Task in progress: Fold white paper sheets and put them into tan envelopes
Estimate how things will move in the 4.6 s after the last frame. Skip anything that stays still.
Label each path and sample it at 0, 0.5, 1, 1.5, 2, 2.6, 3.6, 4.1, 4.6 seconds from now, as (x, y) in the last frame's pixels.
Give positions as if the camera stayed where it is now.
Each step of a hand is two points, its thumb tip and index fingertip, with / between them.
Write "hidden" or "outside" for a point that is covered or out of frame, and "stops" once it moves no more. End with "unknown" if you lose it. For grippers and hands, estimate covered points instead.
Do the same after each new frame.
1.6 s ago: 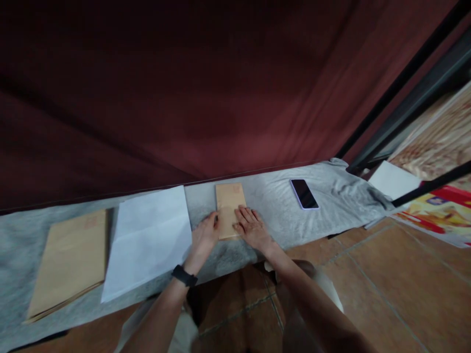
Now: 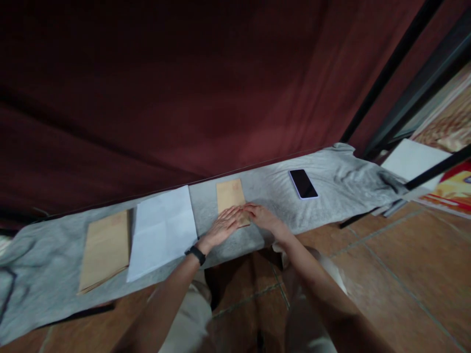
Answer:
left hand: (239, 224)/(242, 212) (234, 228)/(238, 221) (231, 227)/(237, 223) (234, 237)/(233, 219) (234, 240)/(227, 222) (230, 225)/(230, 212) (223, 219)/(219, 206) (228, 221)/(218, 205) (234, 214)/(236, 210)
right hand: (248, 213)/(240, 213) (248, 224)/(244, 222) (242, 224)/(236, 219) (231, 245)/(232, 223) (241, 237)/(243, 218) (233, 246)/(231, 227) (237, 237)/(240, 219) (238, 230)/(240, 214) (242, 210)/(237, 216)

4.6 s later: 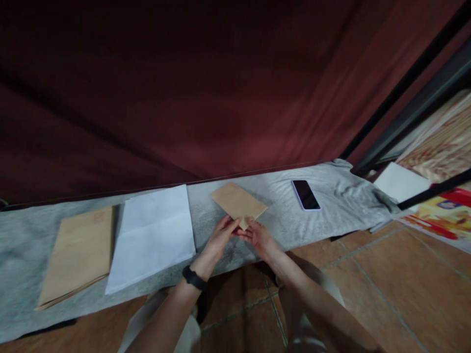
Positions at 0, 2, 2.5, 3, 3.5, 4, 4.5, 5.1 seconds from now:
left hand: (238, 220)/(238, 216) (246, 221)/(249, 209) (249, 249)/(254, 233) stops
right hand: (248, 217)/(240, 222) (251, 220)/(246, 222) (257, 217)/(250, 214) (256, 219)/(250, 217) stops

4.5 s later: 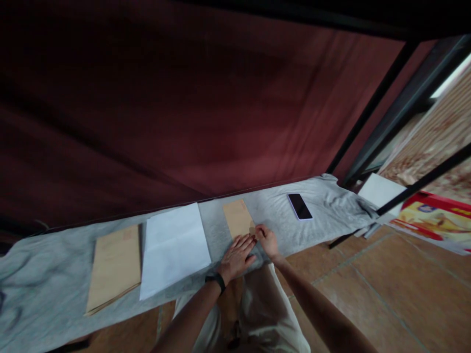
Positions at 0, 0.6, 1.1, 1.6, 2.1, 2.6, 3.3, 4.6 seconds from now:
left hand: (255, 257)/(257, 243) (255, 257)/(257, 243) (255, 257)/(257, 242) (250, 254)/(254, 245) (243, 246)/(248, 246) (245, 213)/(247, 205) (247, 266)/(250, 248) (253, 229)/(255, 219)
right hand: (258, 230)/(254, 230) (257, 231)/(253, 231) (259, 231)/(254, 231) (253, 234)/(246, 229) (246, 250)/(245, 234) (244, 261)/(241, 243) (257, 236)/(255, 233) (262, 238)/(261, 238)

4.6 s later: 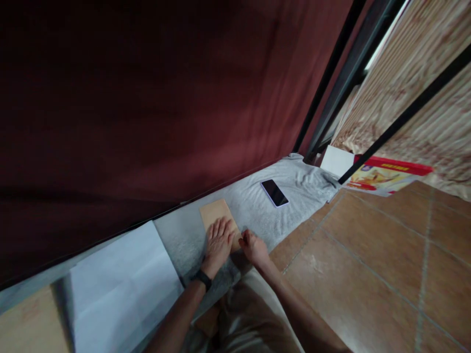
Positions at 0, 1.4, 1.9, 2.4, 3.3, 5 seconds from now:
tan envelope: (221, 224) (219, 228) (231, 217) (242, 203) (255, 203) (260, 205)
left hand: (232, 234)/(232, 221) (225, 248)/(217, 235) (228, 241)/(226, 237) (251, 229)/(248, 228) (262, 221)/(257, 220) (198, 285)/(185, 268)
right hand: (243, 240)/(242, 240) (236, 242)/(235, 237) (252, 230)/(252, 224) (262, 219)/(263, 220) (275, 205)/(281, 192) (254, 228)/(251, 214)

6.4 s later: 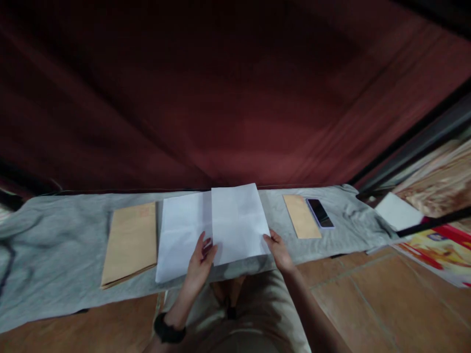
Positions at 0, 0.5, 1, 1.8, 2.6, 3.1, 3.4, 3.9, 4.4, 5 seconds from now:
white paper sheet: (239, 223) (250, 227) (252, 223) (250, 226) (252, 223) (252, 224) (253, 221) (253, 222) (254, 222) (260, 235)
left hand: (216, 245)/(206, 233) (236, 239)/(227, 227) (238, 238)/(234, 224) (247, 211)/(245, 201) (243, 220)/(237, 208) (242, 221)/(237, 210) (253, 233)/(251, 219) (255, 256)/(250, 238) (246, 261)/(248, 245) (244, 269)/(251, 265)
right hand: (263, 235)/(260, 235) (275, 230)/(275, 223) (258, 230)/(257, 218) (251, 209)/(250, 201) (252, 229)/(253, 216) (264, 230)/(266, 217) (263, 238)/(263, 223) (264, 248)/(264, 232) (278, 252)/(277, 236) (287, 256)/(275, 251)

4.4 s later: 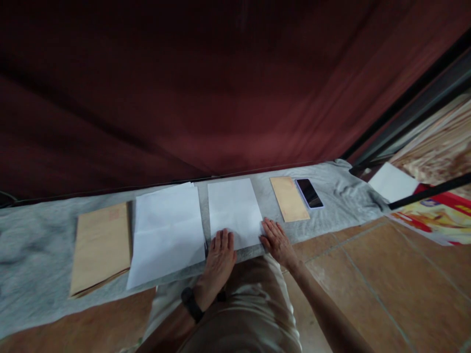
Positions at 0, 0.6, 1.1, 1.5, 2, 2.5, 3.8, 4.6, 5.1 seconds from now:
white paper sheet: (235, 213) (240, 226) (240, 219) (239, 215) (239, 212) stops
left hand: (230, 252)/(232, 236) (226, 261)/(234, 256) (219, 246)/(222, 245) (219, 232)/(220, 234) (218, 220)/(214, 228) (217, 213)/(215, 219) (216, 211)/(213, 212) (236, 217)/(237, 203) (235, 214)/(235, 202)
right hand: (263, 240)/(262, 224) (272, 242)/(260, 239) (267, 239)/(262, 238) (265, 228)/(263, 233) (263, 218)/(265, 227) (261, 212)/(263, 220) (238, 217)/(240, 205) (236, 207)/(235, 199) (238, 209)/(239, 198)

